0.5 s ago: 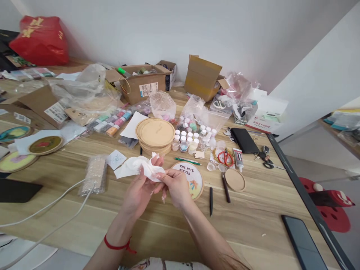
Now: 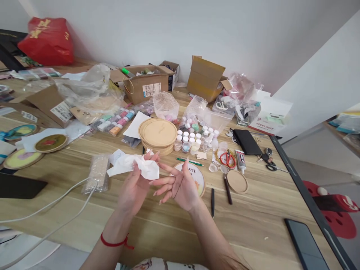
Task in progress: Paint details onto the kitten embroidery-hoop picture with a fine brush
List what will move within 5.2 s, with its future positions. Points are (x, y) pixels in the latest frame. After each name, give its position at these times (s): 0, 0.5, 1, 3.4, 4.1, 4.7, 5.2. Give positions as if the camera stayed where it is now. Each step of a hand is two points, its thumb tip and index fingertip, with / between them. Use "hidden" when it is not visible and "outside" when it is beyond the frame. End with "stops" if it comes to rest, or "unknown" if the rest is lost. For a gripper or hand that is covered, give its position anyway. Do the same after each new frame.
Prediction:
white tissue: (137, 166) (129, 171) (136, 170) (130, 152) (149, 161) (143, 168) (146, 187)
black tweezers: (213, 202) (213, 202) (213, 202) (213, 202) (213, 198) (223, 200) (152, 171)
left hand: (136, 161)/(150, 155) (150, 166)/(146, 155) (151, 165)/(155, 158) (134, 159)/(131, 158) (144, 166)/(143, 167) (157, 176)/(153, 173) (159, 196)/(159, 171)
right hand: (186, 159)/(156, 166) (187, 164)/(157, 163) (144, 206)/(154, 175) (203, 189)/(181, 187) (214, 201)/(214, 196) (220, 198)/(219, 194) (159, 167)/(162, 165)

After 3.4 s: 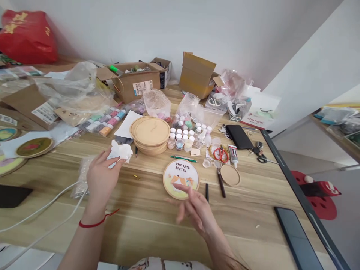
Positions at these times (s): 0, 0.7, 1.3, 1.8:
white tissue: (120, 152) (140, 160) (135, 167) (140, 185)
black tweezers: (207, 193) (208, 193) (215, 195) (137, 173)
left hand: (126, 159)/(122, 159) (136, 166)/(136, 167) (149, 175)/(146, 173) (152, 195)/(151, 170)
right hand: (196, 185)/(174, 184) (209, 196)/(208, 191) (213, 192)/(213, 189) (149, 165)/(153, 164)

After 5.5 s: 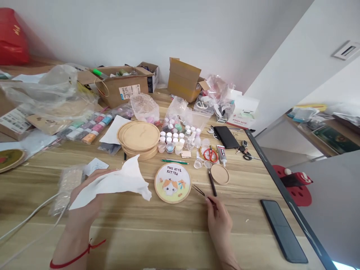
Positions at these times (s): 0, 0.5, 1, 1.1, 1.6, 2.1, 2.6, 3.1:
white tissue: hidden (115, 181) (116, 184) (116, 184) (117, 187) (113, 185) (120, 187) (123, 189)
right hand: (208, 201)/(208, 198) (211, 196)/(210, 197) (201, 165)/(200, 165) (195, 161)/(192, 160) (183, 160)/(179, 161) (183, 160)/(180, 160) (184, 160)/(181, 158) (185, 161)/(182, 165)

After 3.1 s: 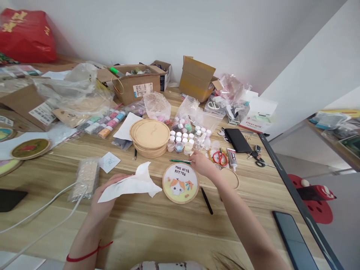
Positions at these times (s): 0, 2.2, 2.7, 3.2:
white tissue: (133, 184) (105, 176) hidden hidden
silver metal tweezers: hidden (141, 193) (140, 180) hidden
left hand: (126, 187)/(129, 178) (113, 171)/(106, 172) unknown
right hand: (194, 161)/(190, 165) (143, 199)/(148, 203) (143, 191)/(145, 195) (147, 196)/(141, 197)

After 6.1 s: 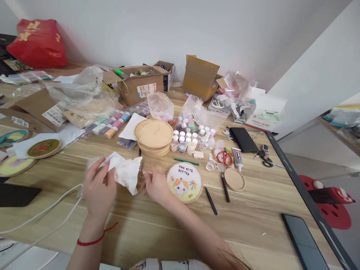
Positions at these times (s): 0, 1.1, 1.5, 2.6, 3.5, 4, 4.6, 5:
white tissue: (127, 173) (136, 172) (124, 165) (95, 158) stops
silver metal tweezers: (142, 184) (141, 173) (141, 168) stops
clear plastic bag with dark sheets: (127, 142) (127, 142) (127, 142) (127, 142) (125, 133) (94, 126) (95, 121) (122, 133)
small dark packet: hidden hidden hidden hidden hidden (117, 130) (112, 142) (112, 142)
left hand: (114, 169)/(115, 162) (135, 176)/(138, 174) (122, 170)/(119, 175) (114, 167)/(116, 148) (119, 139)/(119, 139) (60, 127)/(64, 132) (89, 115)/(97, 123) (97, 118)/(94, 120)
right hand: (141, 173)/(142, 166) (138, 172)/(144, 178) (145, 171)/(148, 176) (158, 171)/(128, 183) (160, 191)/(149, 193) (165, 175)/(145, 197) (149, 154)/(148, 148) (148, 136)/(148, 127)

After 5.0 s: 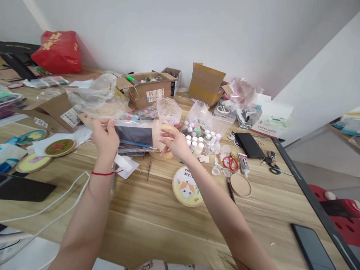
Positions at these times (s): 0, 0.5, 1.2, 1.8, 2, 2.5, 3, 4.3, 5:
clear plastic bag with dark sheets: (134, 136) (152, 133) (155, 134) (150, 133) (152, 133) (153, 136) (146, 131) (137, 141) (137, 141)
fine blue paintbrush: hidden hidden hidden hidden hidden hidden (202, 154) (226, 167) (224, 163)
left hand: (112, 121)/(109, 122) (160, 138)/(158, 134) (163, 140)/(158, 147) (160, 136)/(156, 144) (162, 139)/(161, 145) (153, 154)/(160, 129) (143, 134)/(151, 126) (167, 144)/(170, 138) (179, 154)/(182, 147)
right hand: (158, 139)/(158, 130) (165, 136)/(168, 142) (167, 136)/(171, 142) (166, 144)/(167, 139) (164, 145)/(163, 143) (169, 143)/(169, 144) (225, 142)/(224, 148) (226, 176)/(225, 159) (225, 172)/(223, 159)

